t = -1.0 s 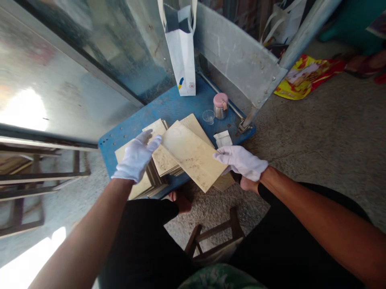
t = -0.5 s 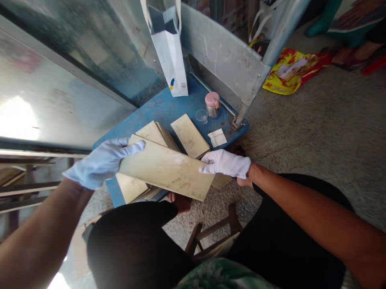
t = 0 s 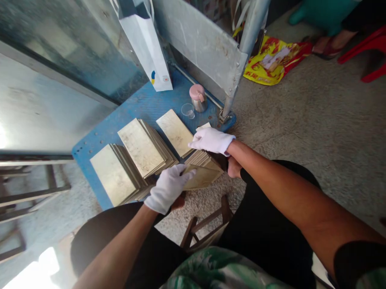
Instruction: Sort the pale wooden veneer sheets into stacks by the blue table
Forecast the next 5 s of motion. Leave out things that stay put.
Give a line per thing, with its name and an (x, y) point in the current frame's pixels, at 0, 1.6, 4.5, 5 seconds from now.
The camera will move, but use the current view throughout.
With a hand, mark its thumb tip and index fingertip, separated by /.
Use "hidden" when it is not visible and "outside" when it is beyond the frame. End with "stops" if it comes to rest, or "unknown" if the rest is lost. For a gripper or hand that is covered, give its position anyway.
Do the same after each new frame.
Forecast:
pale wooden veneer sheet: (201, 177) (211, 172) stops
left hand: (199, 174)/(195, 176) (201, 164)/(198, 159) (186, 155)/(185, 151) (186, 154)/(186, 151)
right hand: (188, 147)/(196, 149) (186, 136)/(195, 143) (192, 139)/(197, 144) (184, 136)/(190, 141)

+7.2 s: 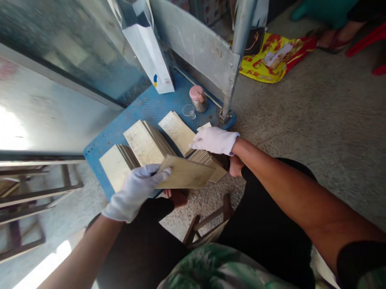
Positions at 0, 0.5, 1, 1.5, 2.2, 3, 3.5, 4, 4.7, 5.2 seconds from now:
pale wooden veneer sheet: (184, 173) (212, 172) (212, 169) (213, 170) (215, 170) (213, 174) stops
pale wooden veneer sheet: (177, 132) (177, 132) (177, 132) (177, 132) (177, 132) (177, 132) (177, 132) (168, 133) (165, 133) (165, 138)
left hand: (171, 173)/(168, 174) (210, 181)/(209, 184) (216, 178)/(216, 176) (216, 177)/(216, 176) (215, 175)/(214, 173) (187, 151)/(184, 149) (184, 151)/(185, 147) (186, 154)/(184, 147) (186, 153)/(181, 148) (187, 156)/(184, 149)
right hand: (189, 147)/(197, 149) (191, 141)/(198, 142) (189, 141)/(198, 144) (186, 141)/(197, 145) (186, 140)/(196, 143) (193, 125)/(200, 132) unknown

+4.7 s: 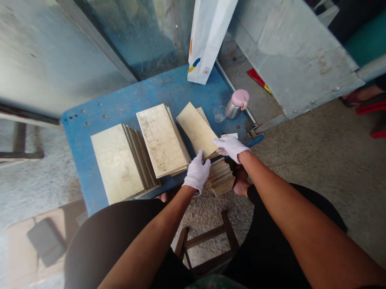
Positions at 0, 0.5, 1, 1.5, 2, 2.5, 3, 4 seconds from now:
pale wooden veneer sheet: (198, 131) (203, 138) (242, 180) (222, 208) (241, 206) (237, 188) (234, 187) (233, 189)
left hand: (209, 160)/(201, 151) (213, 165)/(207, 155) (184, 143)/(173, 124) (192, 179)/(185, 176) (235, 204)/(228, 205) (238, 201)/(231, 201) (239, 197)/(233, 197) (247, 214)/(242, 203)
right hand: (208, 140)/(215, 145) (215, 142)/(219, 145) (271, 189)/(259, 183) (247, 207)/(249, 205) (246, 167)/(244, 171) (248, 167)/(246, 170) (244, 167)/(243, 172) (242, 166)/(243, 170)

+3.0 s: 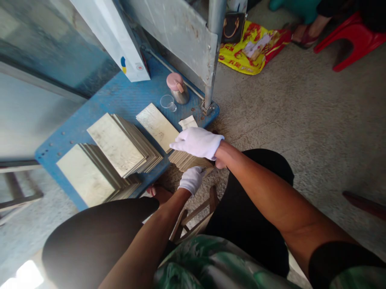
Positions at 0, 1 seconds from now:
left hand: (206, 171)/(203, 174) (209, 183)/(208, 175)

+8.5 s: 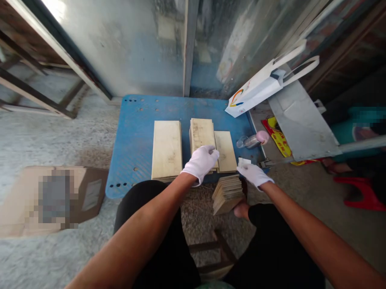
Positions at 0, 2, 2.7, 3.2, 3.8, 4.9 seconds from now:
pale wooden veneer sheet: (225, 151) (239, 187) (252, 185) (253, 203) (233, 205) (236, 198)

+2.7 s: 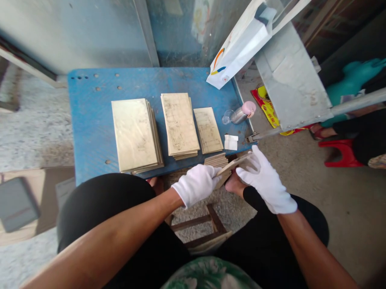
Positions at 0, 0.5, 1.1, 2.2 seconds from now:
pale wooden veneer sheet: (232, 165) (235, 183) (217, 185) (219, 179)
left hand: (220, 178)/(220, 182) (218, 189)/(219, 189) (209, 182)/(204, 178) (207, 183)/(203, 181)
right hand: (238, 168)/(254, 147) (244, 187)/(239, 184) (227, 193)/(224, 191) (223, 165)/(223, 162)

